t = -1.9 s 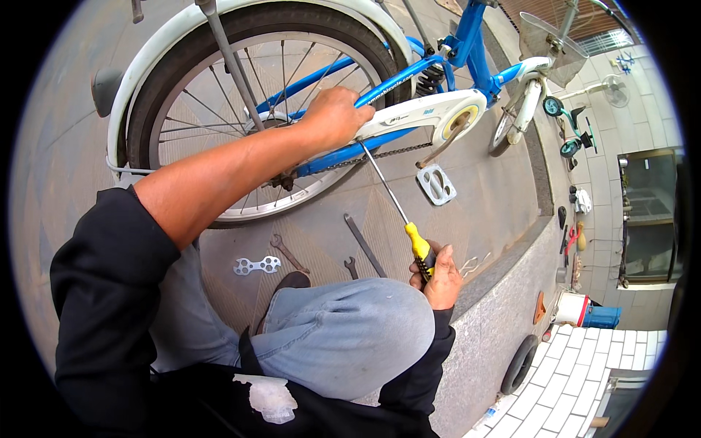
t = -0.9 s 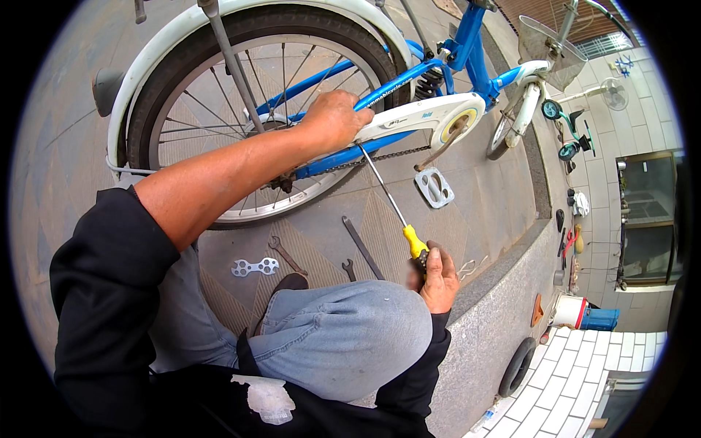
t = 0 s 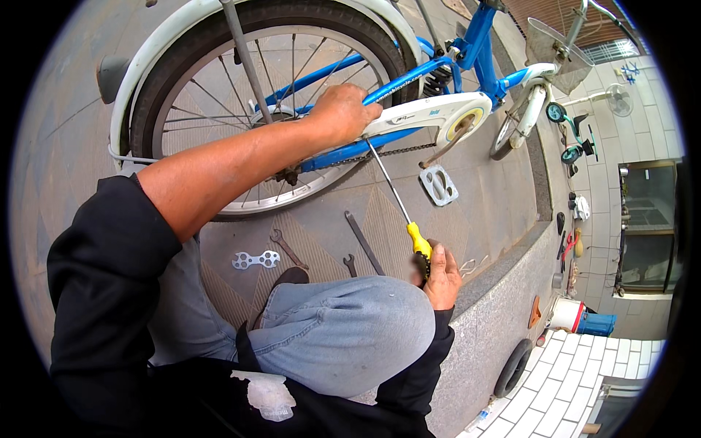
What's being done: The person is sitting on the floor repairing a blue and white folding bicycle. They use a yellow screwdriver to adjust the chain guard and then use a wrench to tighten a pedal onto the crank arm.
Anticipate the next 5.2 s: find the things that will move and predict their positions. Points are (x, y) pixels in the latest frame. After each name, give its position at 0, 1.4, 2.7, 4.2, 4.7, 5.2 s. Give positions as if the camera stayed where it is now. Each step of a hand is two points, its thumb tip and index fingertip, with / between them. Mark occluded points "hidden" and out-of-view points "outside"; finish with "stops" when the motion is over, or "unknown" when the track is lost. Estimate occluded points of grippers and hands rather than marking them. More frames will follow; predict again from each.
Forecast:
right hand: (435, 245)/(431, 242) (443, 245)/(433, 242) (441, 248)/(445, 242) (447, 248)/(441, 244) (439, 250)/(451, 242) (439, 249)/(444, 246)

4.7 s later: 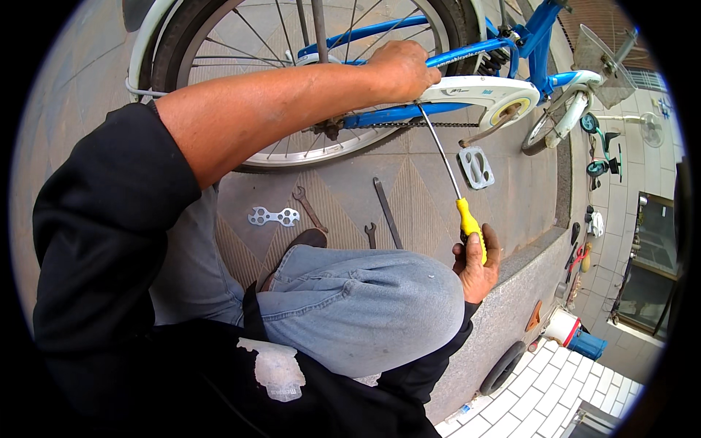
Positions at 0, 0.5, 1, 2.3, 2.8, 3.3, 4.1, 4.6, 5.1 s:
right hand: (473, 235)/(483, 228) (474, 233)/(477, 232) (474, 235)/(476, 230) (472, 240)/(483, 231) (463, 241)/(473, 232) stops

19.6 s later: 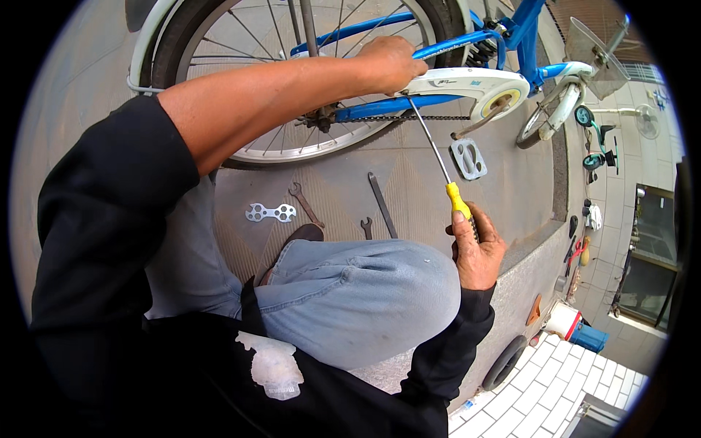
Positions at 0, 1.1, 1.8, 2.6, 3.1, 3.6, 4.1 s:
yellow-handled screwdriver: (451, 187) (446, 195) (446, 194) (441, 196) (434, 197) (439, 196) (447, 195)
right hand: (459, 216)/(463, 207) (451, 218)/(455, 204) (451, 220)/(458, 207) (437, 220)/(451, 206) (447, 214)/(434, 207) (458, 214)/(436, 207) (441, 218)/(459, 199)

